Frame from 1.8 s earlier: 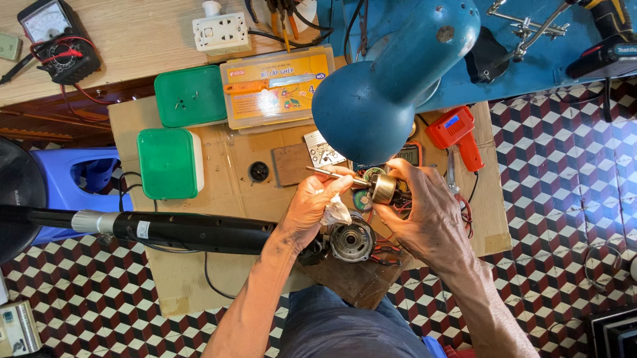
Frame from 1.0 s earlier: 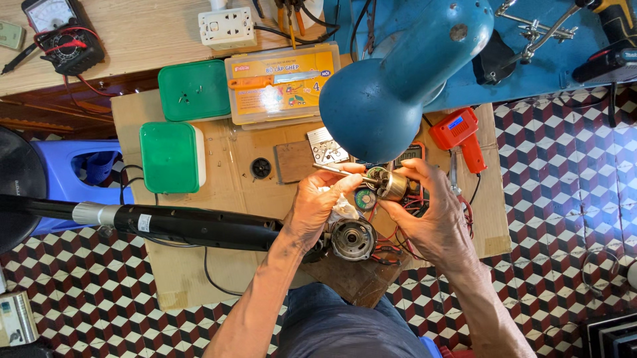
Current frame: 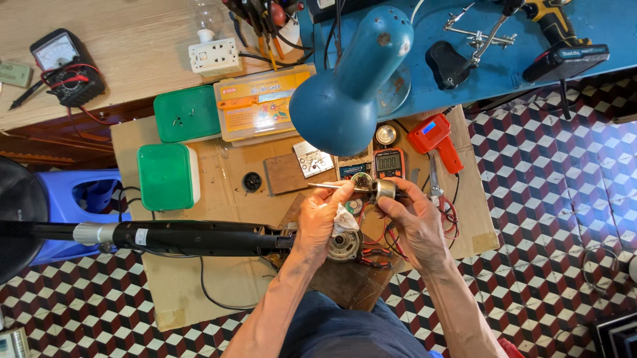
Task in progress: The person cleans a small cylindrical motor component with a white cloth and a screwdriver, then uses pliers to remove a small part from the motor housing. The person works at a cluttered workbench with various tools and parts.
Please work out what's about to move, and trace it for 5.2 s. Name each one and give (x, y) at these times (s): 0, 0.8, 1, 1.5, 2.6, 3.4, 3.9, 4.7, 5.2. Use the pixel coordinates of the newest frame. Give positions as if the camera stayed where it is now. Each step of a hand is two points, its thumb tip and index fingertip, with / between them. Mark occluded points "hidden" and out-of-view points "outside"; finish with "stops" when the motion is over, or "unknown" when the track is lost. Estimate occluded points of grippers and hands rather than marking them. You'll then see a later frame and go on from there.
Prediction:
metal motor rotor with shaft: (381, 191) (395, 207) (395, 209) (394, 210) (380, 216) (384, 230) (393, 234) (404, 235) (405, 227)
small crumpled white cloth: (344, 219) (337, 233) (336, 233) (343, 199) (357, 219) (364, 218) (372, 225) (346, 235) (365, 262)
left hand: (347, 186)/(354, 185) (334, 199)/(345, 193) (332, 200)/(345, 192) (326, 189)/(335, 182) (347, 214)/(357, 204) (355, 217)/(362, 210) (373, 226)/(378, 219) (342, 236)/(349, 227) (363, 261)/(372, 254)
right hand: (386, 201)/(385, 181) (418, 206)/(402, 211) (417, 209)/(402, 206) (405, 222)/(401, 205) (380, 236)/(389, 208) (385, 253)/(393, 222) (399, 252)/(401, 224) (410, 255)/(415, 220) (410, 239)/(426, 205)

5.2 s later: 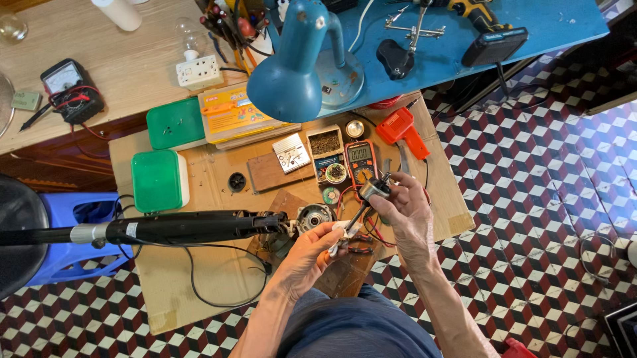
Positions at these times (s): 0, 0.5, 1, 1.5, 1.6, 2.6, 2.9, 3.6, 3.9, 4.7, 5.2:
metal motor rotor with shaft: (371, 194) (377, 197) (378, 243) (389, 277) (388, 280) (491, 289) (501, 244) (483, 170) (505, 163) (511, 145) (441, 158)
small crumpled white cloth: (341, 233) (334, 255) (367, 254) (379, 299) (378, 301) (512, 313) (504, 275) (487, 196) (518, 189) (533, 156) hidden
left hand: (338, 230)/(348, 226) (331, 253)/(343, 247) (361, 245)/(371, 239) (387, 269)/(397, 273) (383, 268)/(396, 275) (473, 276)/(505, 282) (482, 232)/(514, 239) (477, 171)/(474, 174) (504, 165)/(497, 168) (510, 152)/(505, 148) (447, 156)/(436, 158)
right hand: (375, 201)/(390, 174) (378, 206)/(397, 177) (382, 245)/(394, 213) (390, 289)/(414, 258) (394, 298)/(410, 268) (522, 308)/(517, 304) (523, 278)/(516, 259) (572, 194)/(562, 173) (589, 169)/(570, 150) (509, 126)/(489, 119) (412, 141)/(409, 136)

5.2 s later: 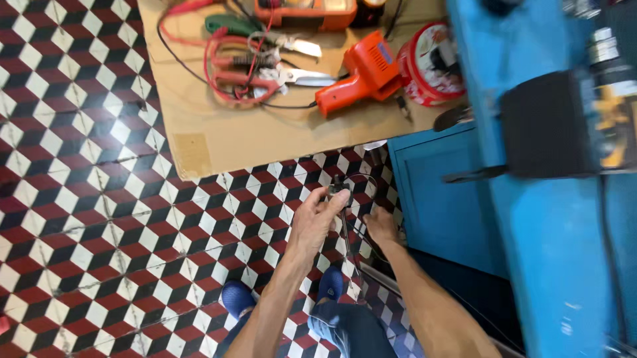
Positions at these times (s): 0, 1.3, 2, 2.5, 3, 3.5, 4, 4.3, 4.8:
metal motor rotor with shaft: (340, 194) (294, 205) (303, 207) (298, 212) (272, 225) (271, 200) (285, 195) (300, 190) (309, 192)
hammer with thick dark handle: hidden hidden (348, 146) (331, 193) (295, 200) (250, 221) stops
hammer with slim brown handle: hidden (340, 108) (340, 108) (340, 108) (340, 108) (340, 108) (340, 108) (340, 108) (396, 133)
large white paper tissue: (374, 145) (374, 145) (374, 145) (374, 145) (374, 145) (374, 145) (374, 145) (374, 145) (382, 156)
left hand: (343, 194)/(340, 195) (291, 205)/(291, 200) (303, 206)/(301, 203) (299, 212)/(298, 209) (270, 226)/(273, 219) (268, 202)/(270, 193) (280, 197)/(286, 194) (296, 190)/(303, 193) (307, 190)/(312, 195)
right hand: (366, 217)/(374, 216) (356, 152)/(372, 148) (345, 143)/(351, 154) (332, 203)/(333, 208) (304, 216)/(310, 219) (279, 222)/(289, 210) (336, 163)/(351, 145) (356, 155)/(378, 139) (383, 161)/(405, 145)

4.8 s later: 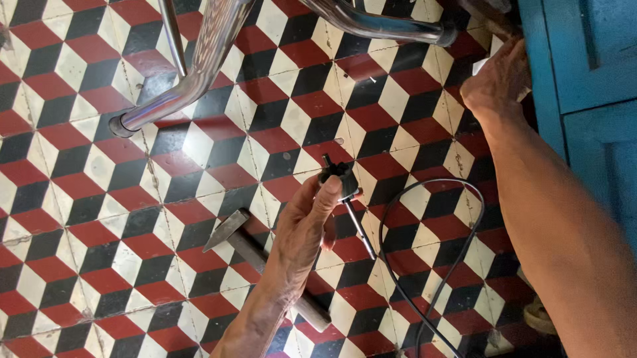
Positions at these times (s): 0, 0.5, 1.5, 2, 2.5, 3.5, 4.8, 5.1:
metal motor rotor with shaft: (341, 186) (331, 188) (307, 210) (184, 296) (187, 325) hidden hidden hidden
hammer with thick dark handle: (259, 263) (259, 263) (259, 263) (259, 263) (244, 251) hidden hidden hidden
hammer with slim brown handle: (493, 20) (470, 37) (460, 65) (249, 246) (239, 240) outside hidden hidden
large white paper tissue: (485, 64) (489, 57) (439, 124) (273, 300) hidden hidden hidden hidden
left hand: (333, 182)/(350, 190) (318, 191)/(333, 188) (297, 212)/(309, 201) (166, 297)/(192, 290) (163, 332)/(191, 315) outside unknown
right hand: (473, 88)/(519, 36) (479, 93)/(512, 61) (460, 92)/(455, 101) (288, 277)/(296, 255) (270, 271)/(284, 258) outside unknown

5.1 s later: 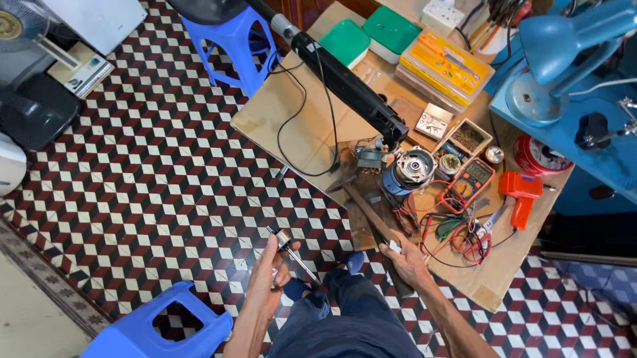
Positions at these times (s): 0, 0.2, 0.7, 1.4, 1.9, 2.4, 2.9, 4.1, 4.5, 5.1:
metal motor rotor with shaft: (285, 242) (303, 232) (327, 210) (326, 183) (317, 172) (322, 134) (348, 85) (390, 225) (371, 240) (343, 291)
small crumpled white cloth: (275, 277) (287, 264) hidden hidden hidden hidden hidden hidden hidden hidden
hammer with thick dark handle: (378, 235) (384, 226) (398, 206) stops
hammer with slim brown handle: (368, 211) (371, 209) (368, 190) (368, 190) (368, 190) (368, 190) (368, 190) (368, 190) (383, 189) (368, 187)
large white paper tissue: (395, 247) (401, 242) (437, 241) (459, 193) (448, 134) (417, 96) (420, 74) stops
left hand: (270, 238)/(288, 242) (292, 225)/(306, 234) (321, 198)/(330, 210) (322, 174)/(325, 188) (311, 159)/(319, 179) (316, 121)/(328, 144) (343, 73)/(345, 98) (376, 203)/(378, 208) (367, 196)/(376, 182) (358, 202)/(369, 189)
right hand: (383, 246)/(384, 235) (388, 242)/(392, 226) (442, 240)/(439, 231) (471, 213)/(474, 213) (457, 150)/(456, 143) (418, 118)/(417, 110) (451, 116)/(453, 110) (375, 220)/(401, 228) (367, 230)/(382, 245) (347, 286)/(351, 302)

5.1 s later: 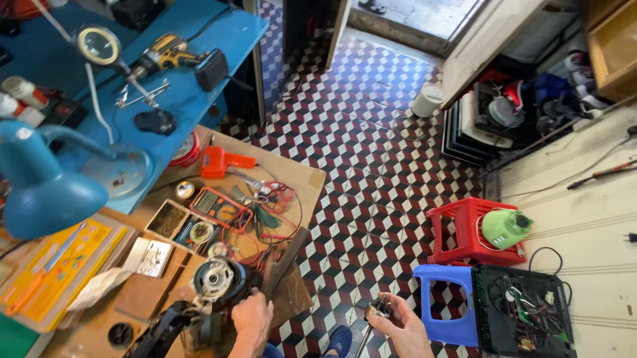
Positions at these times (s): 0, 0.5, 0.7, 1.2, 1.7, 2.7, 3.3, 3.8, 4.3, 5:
metal motor rotor with shaft: (377, 311) (408, 286) (418, 299) (426, 311) (389, 300) (385, 271) (367, 236) (362, 208) (371, 166) (357, 156)
hammer with slim brown handle: (253, 293) (258, 298) (257, 298) (256, 311) outside (280, 324) (283, 293) (293, 265) (305, 236) (284, 209)
left hand: (272, 301)/(254, 291) (269, 317)/(246, 300) (271, 319)/(247, 303) (272, 325)/(244, 309) (204, 313)/(195, 317) (239, 342)/(260, 329) (258, 306)/(275, 298) (271, 278)/(289, 271) (290, 255)/(302, 242) (301, 247)/(303, 245)
right hand: (374, 312)/(380, 296) (406, 292)/(407, 275) (418, 301)/(419, 285) (427, 311)/(424, 301) (391, 300)/(388, 290) (387, 266)/(377, 264) (366, 231)/(359, 230) (363, 203)/(359, 198) (371, 157)/(367, 158) (361, 155)/(352, 147)

